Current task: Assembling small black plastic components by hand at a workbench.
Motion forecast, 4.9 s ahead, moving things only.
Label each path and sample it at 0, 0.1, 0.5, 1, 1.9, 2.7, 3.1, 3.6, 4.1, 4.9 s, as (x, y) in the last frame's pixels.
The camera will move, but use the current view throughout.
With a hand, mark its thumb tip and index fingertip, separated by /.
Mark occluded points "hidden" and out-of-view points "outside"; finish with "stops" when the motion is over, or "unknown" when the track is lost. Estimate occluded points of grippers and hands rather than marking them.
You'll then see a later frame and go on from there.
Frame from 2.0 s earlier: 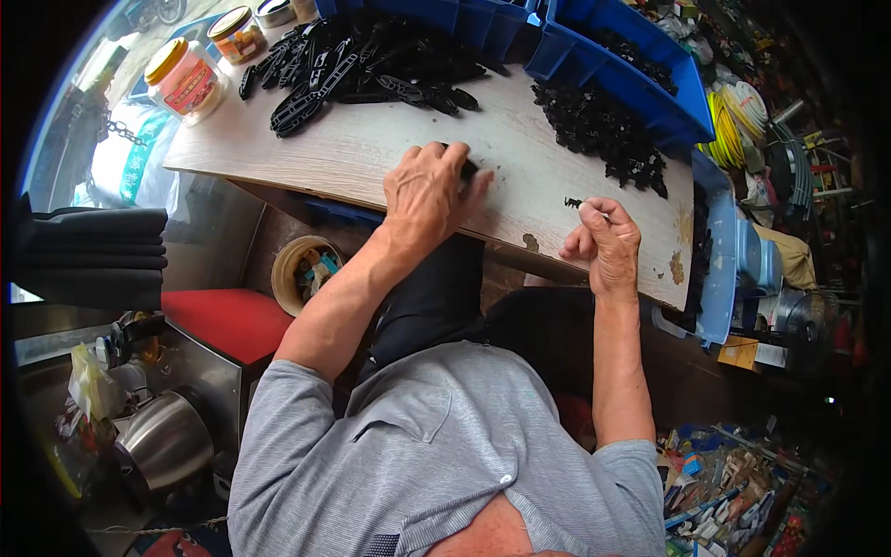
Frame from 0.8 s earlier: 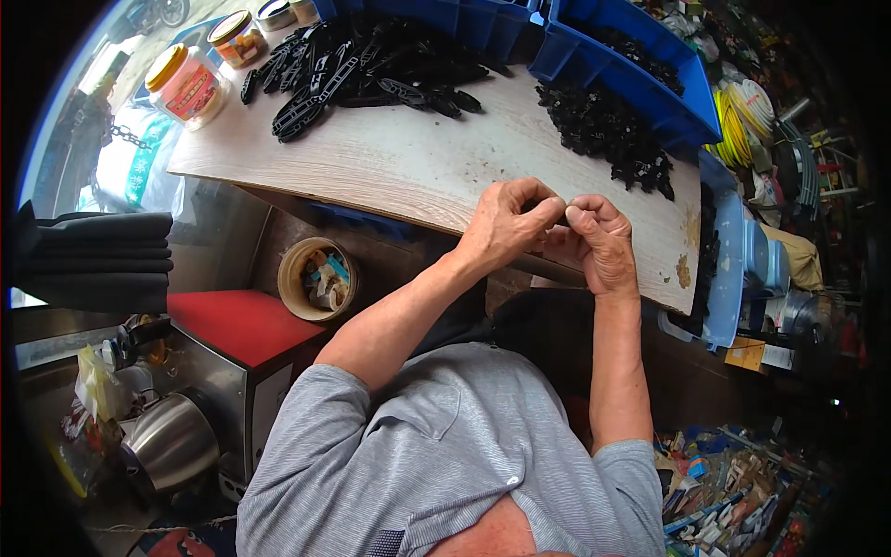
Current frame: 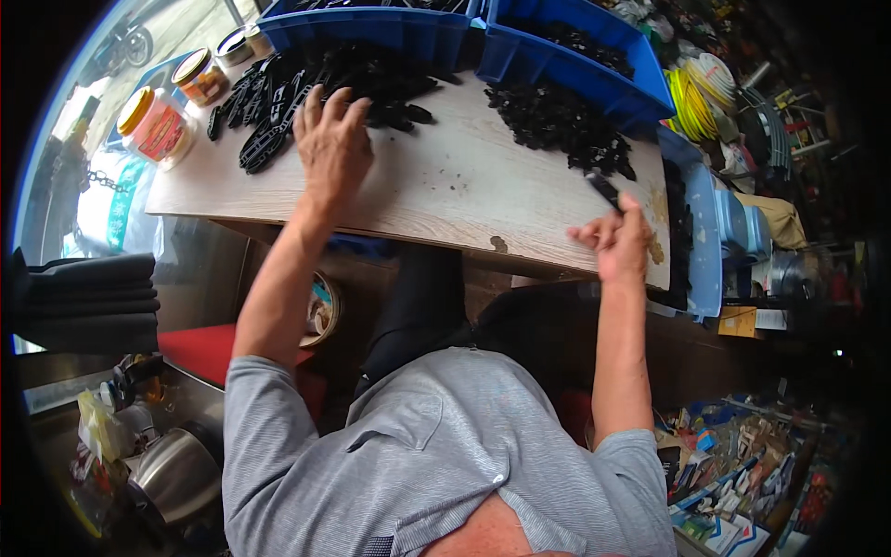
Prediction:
long black plastic shell: (607, 192) (648, 194) hidden hidden hidden hidden hidden hidden hidden hidden
long black plastic shell: hidden hidden (422, 132) (462, 162) (447, 161) (500, 190) (524, 200) (536, 201) (551, 208) hidden
left hand: (358, 123)/(366, 98) (357, 120)/(366, 94) (411, 141)/(425, 118) (455, 161)/(461, 137) (548, 191)/(549, 196) (502, 197)/(500, 178) (535, 208)/(537, 196) (529, 191)/(529, 199) (489, 192)/(482, 167) (396, 167)/(417, 146)
right hand: (625, 194)/(612, 217) (668, 200)/(648, 210) (621, 175)/(618, 189) (596, 162)/(598, 172) (562, 199)/(563, 190) (560, 193)/(557, 188) (556, 202)/(556, 191) (552, 192)/(550, 199) (573, 200)/(573, 224) (593, 176)/(597, 183)

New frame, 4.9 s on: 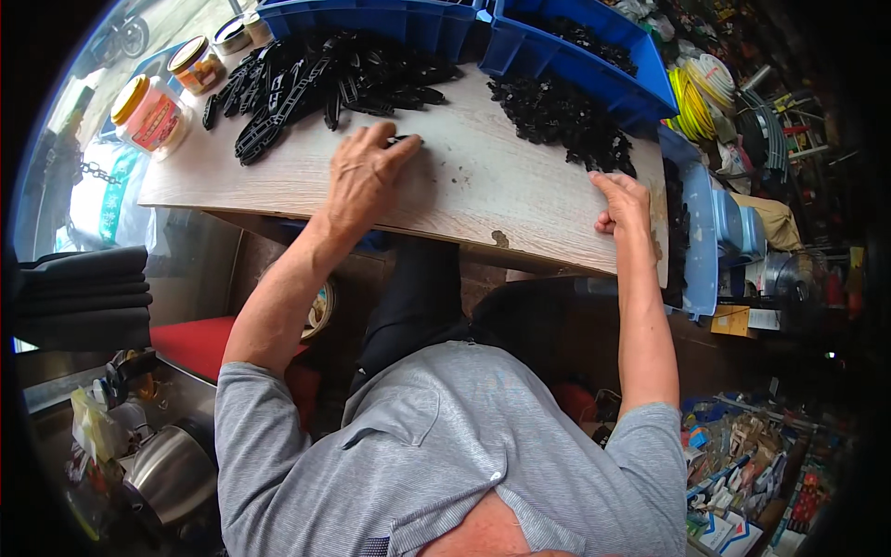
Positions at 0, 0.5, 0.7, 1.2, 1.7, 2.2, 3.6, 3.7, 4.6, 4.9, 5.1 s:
long black plastic shell: (397, 141) (434, 159) (412, 161) (412, 161) (421, 160) (502, 198) (669, 181) (669, 181) hidden hidden hidden
small black plastic clip: hidden (602, 176) (571, 186) (545, 188) (534, 196) (529, 195) hidden hidden hidden hidden hidden
long black plastic shell: hidden hidden hidden hidden hidden hidden (385, 115) (390, 114) (421, 132) (414, 135) (414, 135)
small black plastic clip: hidden hidden hidden hidden hidden hidden hidden hidden hidden (593, 172) (564, 179)
left hand: (394, 158)/(416, 138) (428, 168)/(445, 150) (481, 191)/(484, 160) (533, 177)/(534, 181) (418, 166)/(413, 139) (517, 206)/(517, 192) (376, 123)/(379, 110) (379, 121)/(383, 107) (426, 134)/(423, 113) (516, 189)/(514, 177) (558, 183)/(552, 174)
right hand: (593, 172)/(597, 179) (605, 178)/(604, 187) (581, 185)/(576, 196) (566, 185)/(550, 191) (550, 196)/(547, 193) (540, 197)/(541, 188) (663, 192)/(650, 204) (659, 192)/(648, 202) (592, 168)/(594, 171) (591, 178)/(593, 185) (571, 181)/(567, 189)

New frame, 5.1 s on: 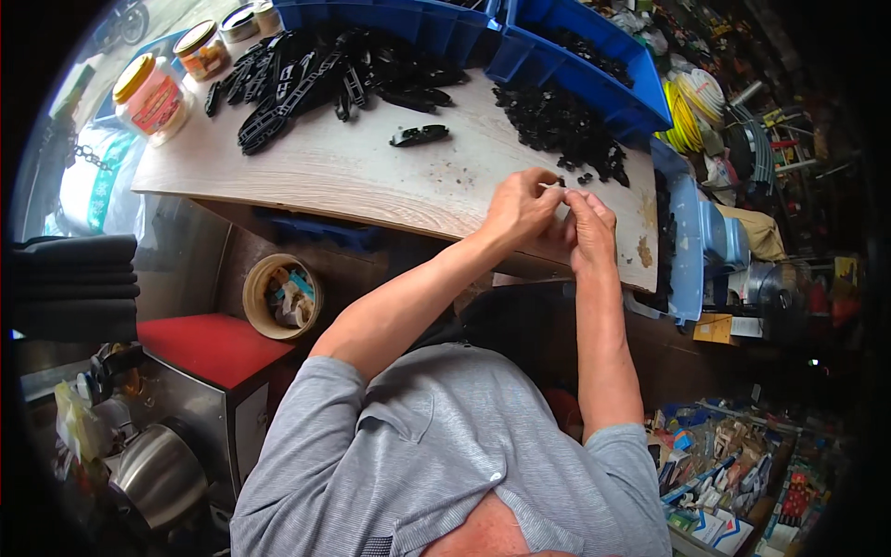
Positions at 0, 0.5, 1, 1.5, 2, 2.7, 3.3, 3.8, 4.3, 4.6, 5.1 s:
long black plastic shell: (419, 135) (419, 135) (426, 135) (503, 193) (514, 192) (516, 193) (560, 185) hidden hidden hidden hidden
small black plastic clip: (561, 185) (552, 186) (522, 189) (526, 190) hidden hidden hidden hidden hidden hidden hidden
long black plastic shell: hidden hidden hidden hidden hidden hidden (354, 101) (449, 151) stops
small black plastic clip: hidden hidden hidden hidden hidden hidden hidden hidden hidden (591, 187) (567, 203)
left hand: (556, 189)/(549, 181) (547, 179)/(550, 189) (429, 149)/(418, 130) (512, 203)/(510, 189) (513, 183)/(510, 188) (381, 122)/(373, 100) (359, 125)/(350, 94) (437, 157)/(442, 141) (466, 214)/(468, 204) (509, 224)/(508, 215) (562, 192)/(560, 191)
right hand: (568, 187)/(564, 195) (553, 188)/(553, 188) (539, 189)/(534, 186) (540, 189)/(537, 181) (530, 183)/(527, 179) (539, 186)/(540, 209) (589, 186)/(580, 222) (625, 187)/(622, 196) (583, 179)/(585, 181) (592, 182)/(593, 188) (571, 195)/(566, 201)

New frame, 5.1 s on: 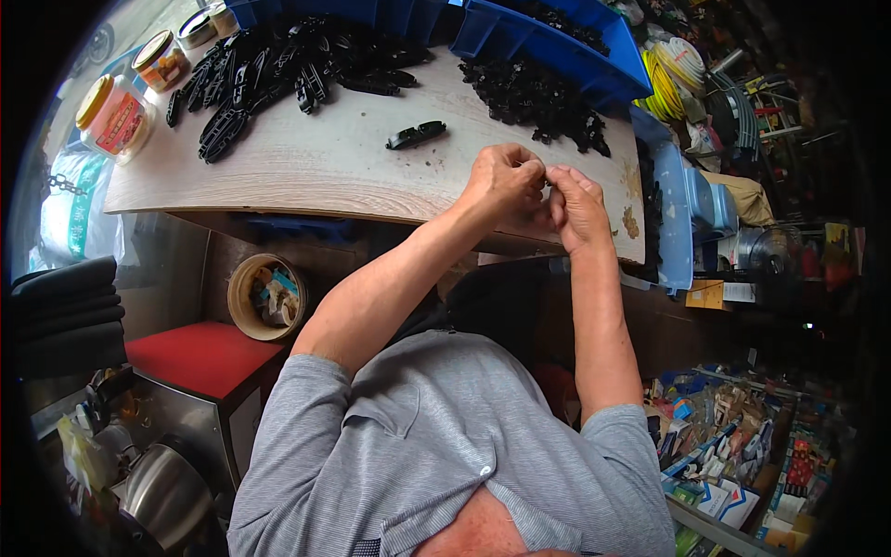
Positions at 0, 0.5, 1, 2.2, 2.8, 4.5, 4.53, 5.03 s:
long black plastic shell: (416, 135) (416, 135) (418, 140) (507, 185) (509, 193) hidden hidden hidden
left hand: (540, 165)/(537, 165) (527, 160)/(526, 165) (440, 150)/(418, 138) (506, 172)/(503, 179) (446, 169)/(440, 155) (420, 164)/(413, 139) (431, 171)/(422, 147) (523, 163)/(520, 168)
right hand: (550, 168)/(545, 175) (539, 178)/(542, 168) (548, 175)/(545, 175) (525, 174)/(523, 167) (533, 176)/(536, 201) (554, 147)/(557, 153) (556, 149)/(558, 155) (527, 177)/(530, 176)

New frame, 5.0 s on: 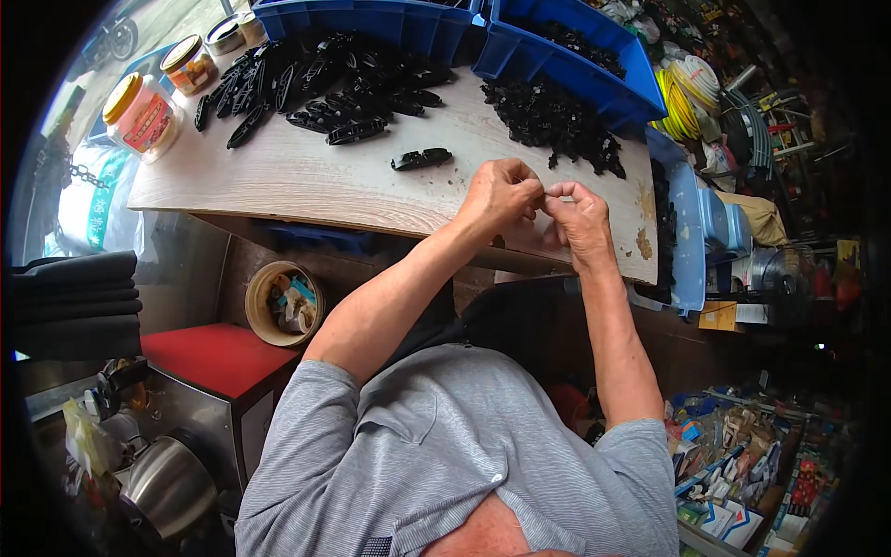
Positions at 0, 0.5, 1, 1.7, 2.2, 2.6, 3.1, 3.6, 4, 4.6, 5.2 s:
long black plastic shell: (422, 159) (422, 159) (448, 162) (512, 203) (515, 207) (651, 176) hidden hidden hidden hidden hidden
small black plastic clip: (544, 195) (525, 192) (527, 188) hidden hidden hidden hidden hidden hidden hidden hidden
long black plastic shell: (356, 131) (356, 131) (356, 131) (356, 131) (356, 131) (354, 129) (444, 150) (438, 155) (438, 155) (438, 155) (455, 172)
small black plastic clip: hidden hidden hidden hidden hidden hidden hidden (558, 164) (539, 188) (528, 189) (526, 186)
left hand: (540, 184)/(537, 188) (514, 186)/(520, 188) (437, 178)/(434, 157) (514, 190)/(513, 197) (507, 196)/(506, 202) (342, 144)/(348, 125) (441, 159)/(435, 142) (505, 204)/(506, 183) (526, 181)/(529, 180) (496, 174)/(480, 157) (448, 184)/(446, 166)
right hand: (544, 198)/(547, 196) (528, 200)/(532, 190) (541, 192)/(539, 186) (529, 195)/(529, 186) (528, 199)/(527, 217) (663, 187)/(646, 193) (559, 162)/(565, 175) (562, 168)/(563, 176) (553, 183)/(542, 195) (542, 188)/(541, 186) (543, 184)/(540, 182)

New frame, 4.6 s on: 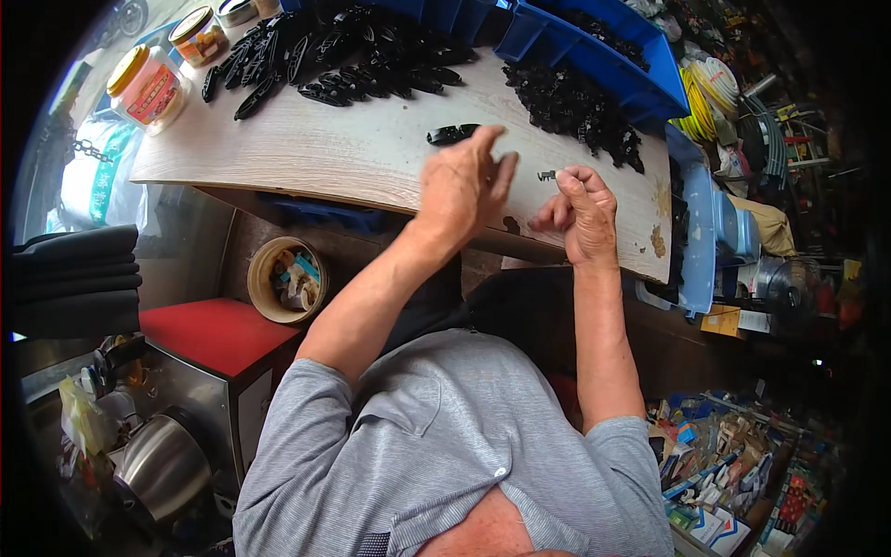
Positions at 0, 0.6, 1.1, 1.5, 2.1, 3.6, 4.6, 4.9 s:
long black plastic shell: (454, 135) (473, 153) (520, 184) (519, 181) (530, 191) hidden hidden hidden
small black plastic clip: hidden hidden hidden hidden hidden (616, 166) (589, 178) (579, 182)
left hand: (515, 158)/(500, 140) (464, 165)/(464, 146) (537, 196)/(532, 179) (537, 181)/(533, 177) (527, 180)/(528, 187) (450, 142)/(458, 120) (580, 173)/(578, 172) (574, 176)/(571, 183)
right hand: (562, 175)/(561, 173) (563, 171)/(560, 170) (554, 180)/(556, 172) (552, 176)/(551, 170) (545, 176)/(549, 205) (619, 170)/(619, 174) (602, 174)/(585, 185) (587, 186)/(587, 181)

